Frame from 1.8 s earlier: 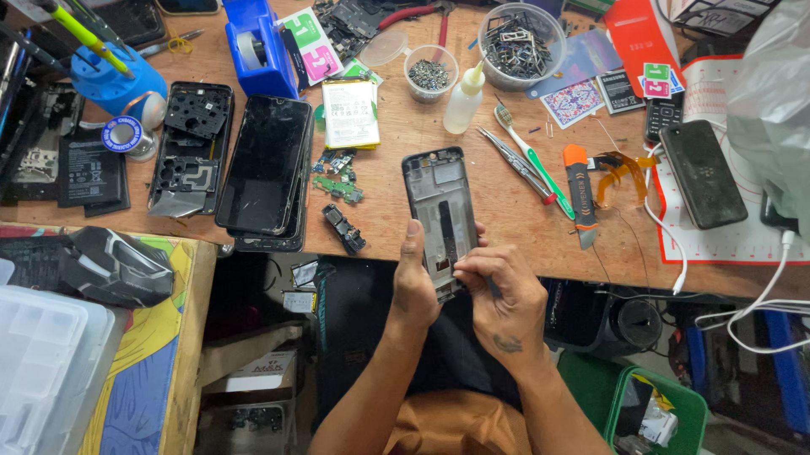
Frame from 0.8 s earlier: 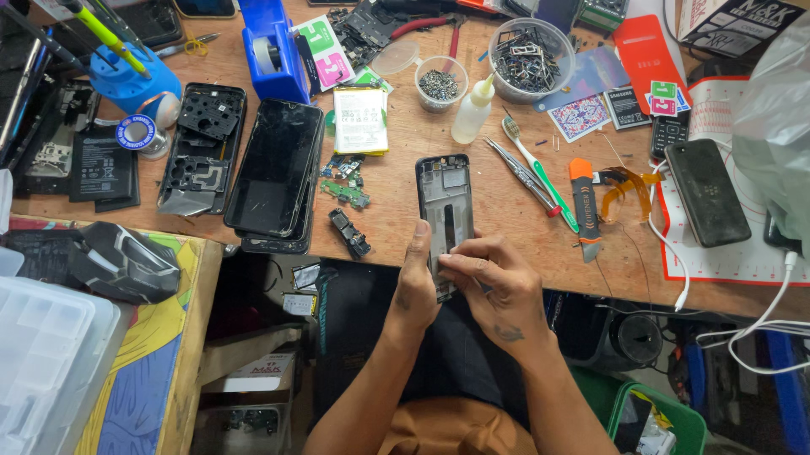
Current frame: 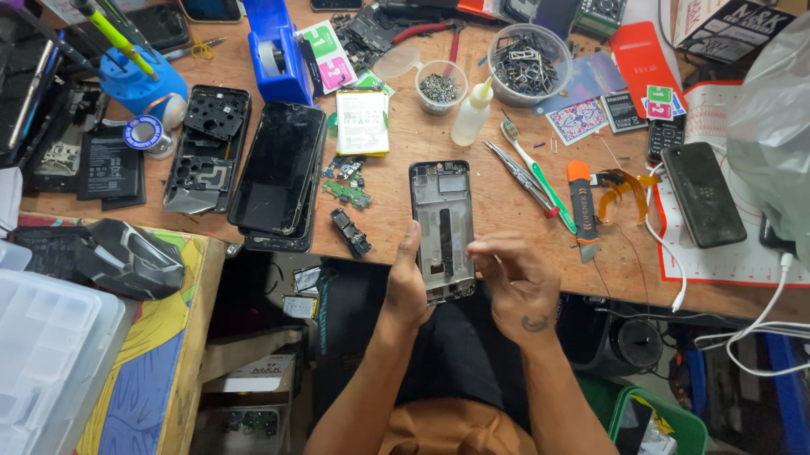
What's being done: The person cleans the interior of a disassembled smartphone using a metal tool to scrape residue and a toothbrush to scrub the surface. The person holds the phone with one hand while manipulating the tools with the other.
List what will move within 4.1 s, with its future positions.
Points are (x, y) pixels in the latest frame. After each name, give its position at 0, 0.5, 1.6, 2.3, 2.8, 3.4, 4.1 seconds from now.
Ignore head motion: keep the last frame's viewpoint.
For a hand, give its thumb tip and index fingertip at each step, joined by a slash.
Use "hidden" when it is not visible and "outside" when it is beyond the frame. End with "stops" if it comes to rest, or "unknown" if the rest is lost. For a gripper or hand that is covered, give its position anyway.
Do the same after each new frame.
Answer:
disassembled smartphone frame: (442, 230) (433, 227) (433, 220) (406, 213) (436, 211) (448, 204) (437, 204)
metal scraping tweezers: (515, 171) (515, 171) (515, 171) (515, 171) (515, 171) (515, 171) (516, 154)
green and white toothbrush: (538, 176) (538, 176) (538, 176) (538, 176) (538, 176) (538, 176) (528, 133)
left hand: (411, 223)/(459, 220) (397, 220)/(458, 220) (448, 232)/(426, 190) (383, 238)/(369, 198) (423, 227)/(413, 195) (443, 235)/(414, 186) (457, 251)/(439, 206)
right hand: (476, 255)/(478, 247) (525, 241)/(513, 261) (444, 299)/(466, 258) (457, 259)/(449, 233) (504, 223)/(512, 205) (500, 161)/(506, 155) (509, 160)/(515, 149)

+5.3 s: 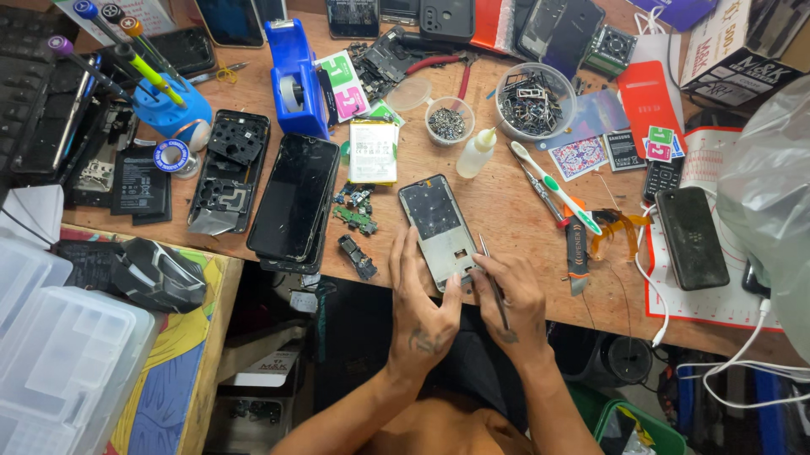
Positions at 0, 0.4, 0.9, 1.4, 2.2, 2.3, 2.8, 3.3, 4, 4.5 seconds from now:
disassembled smartphone frame: (439, 234) (429, 228) (423, 220) stops
metal scraping tweezers: (495, 283) (481, 283) (492, 303) (494, 305) (493, 306) (492, 307) (489, 306) (478, 306) (483, 307) (478, 293)
left hand: (453, 276)/(412, 229) (453, 253)/(417, 217) (435, 244)/(397, 213) (435, 247)/(393, 213) (434, 246)/(387, 190) (432, 251)/(382, 197) (432, 245)/(382, 183) stops
right hand: (475, 273)/(479, 255) (463, 270)/(465, 253) (479, 288)/(490, 291) (480, 288)/(491, 293) (480, 290)/(490, 298) (479, 290)/(491, 298) (475, 287)/(488, 295) (469, 288)/(481, 298) (475, 291)/(488, 300) (467, 275)/(480, 283)

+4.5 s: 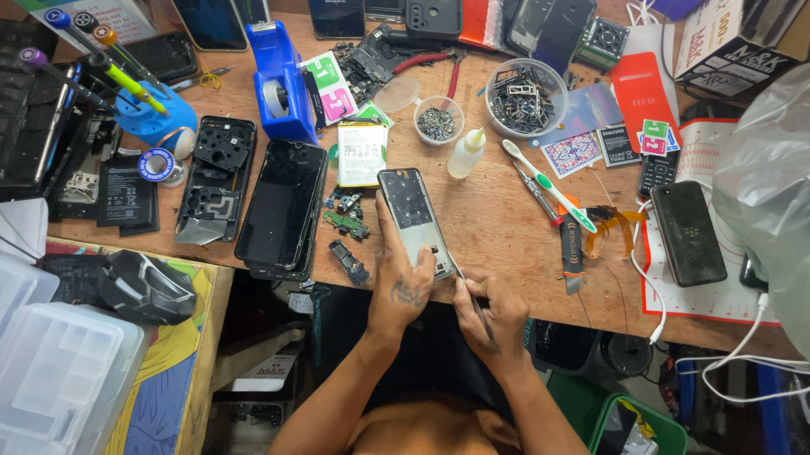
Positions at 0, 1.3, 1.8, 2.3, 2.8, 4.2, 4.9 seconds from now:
metal scraping tweezers: (472, 298) (475, 288) (483, 313) (477, 303) (470, 298) (462, 277) (466, 279)
left hand: (424, 248)/(372, 190) (423, 253)/(375, 194) (432, 255)/(369, 200) (422, 229)/(361, 179) (422, 232)/(363, 180) (421, 238)/(363, 185) (420, 241)/(364, 185)
right hand: (460, 281)/(473, 289) (460, 266)/(469, 272) (470, 295)/(481, 300) (467, 288)/(477, 292) (459, 285)/(468, 289) (447, 255)/(457, 256) (456, 267)/(462, 264)

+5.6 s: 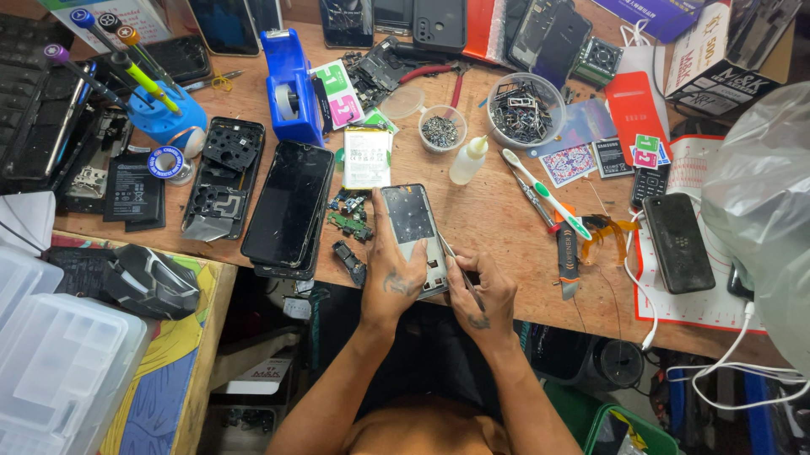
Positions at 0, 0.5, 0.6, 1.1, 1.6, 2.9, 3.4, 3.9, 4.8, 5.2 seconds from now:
metal scraping tweezers: (463, 274) (467, 268) (467, 269) (461, 262) (459, 263) (456, 261) (458, 269) (455, 259) (449, 232) (462, 227)
right hand: (452, 259)/(461, 263) (454, 255)/(459, 253) (453, 255)/(459, 256) (447, 247)/(454, 250) (447, 250)/(455, 251) (445, 245)/(452, 249) (447, 251)/(455, 254) (445, 245)/(450, 240) (437, 218)/(442, 217) (448, 214)/(456, 222)

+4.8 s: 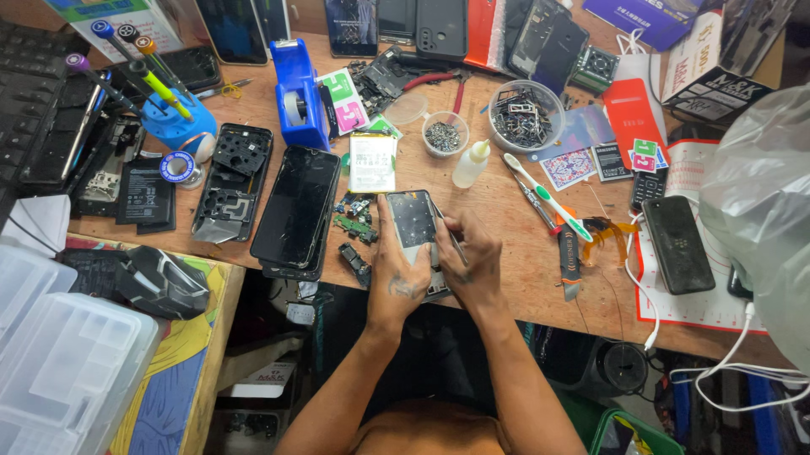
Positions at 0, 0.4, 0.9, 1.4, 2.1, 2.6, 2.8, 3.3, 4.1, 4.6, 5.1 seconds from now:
metal scraping tweezers: (452, 236) (465, 231) (467, 233) (456, 235) (458, 239) (459, 237) (462, 232) (463, 264) (485, 269) (480, 260) (478, 271)
right hand: (440, 222)/(445, 221) (451, 218)/(459, 226) (452, 221)/(461, 226) (443, 224)/(453, 227) (443, 223)/(453, 228) (445, 222)/(456, 229) (451, 221)/(460, 232) (451, 248)/(461, 253) (469, 260)/(471, 248) (459, 251)/(455, 246) (452, 268)/(448, 246)

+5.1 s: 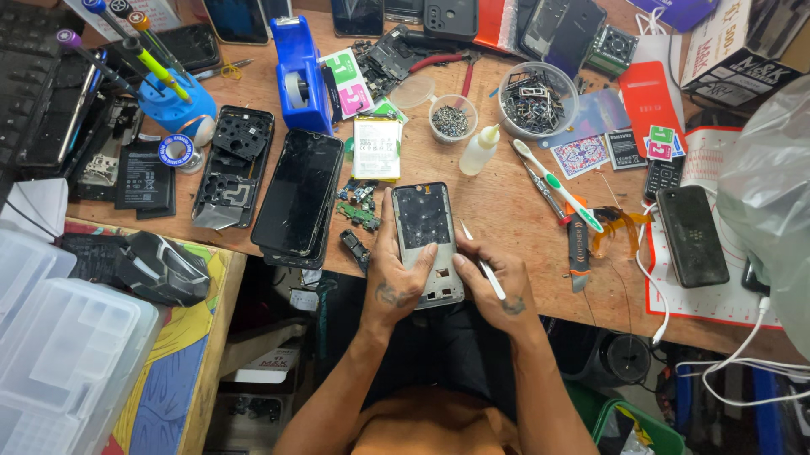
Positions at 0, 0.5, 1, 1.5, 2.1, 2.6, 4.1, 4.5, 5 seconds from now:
disassembled smartphone frame: (427, 245) (424, 244) (440, 267) (452, 286) (411, 243) (404, 240) (407, 246) stops
metal scraping tweezers: (485, 263) (481, 270) (516, 260) (528, 271) (523, 292) (482, 281) stops
left hand: (434, 246)/(389, 189) (430, 245)/(385, 188) (443, 265)/(429, 202) (420, 239)/(457, 229) (434, 246)/(438, 236) (430, 245)/(421, 211) stops
right hand: (457, 259)/(454, 236) (453, 271)/(457, 242) (490, 247)/(488, 225) (501, 257)/(498, 239) (513, 265)/(495, 238) (476, 265)/(471, 257) (478, 269)/(473, 263) (476, 266)/(470, 258) (474, 263)/(468, 257)

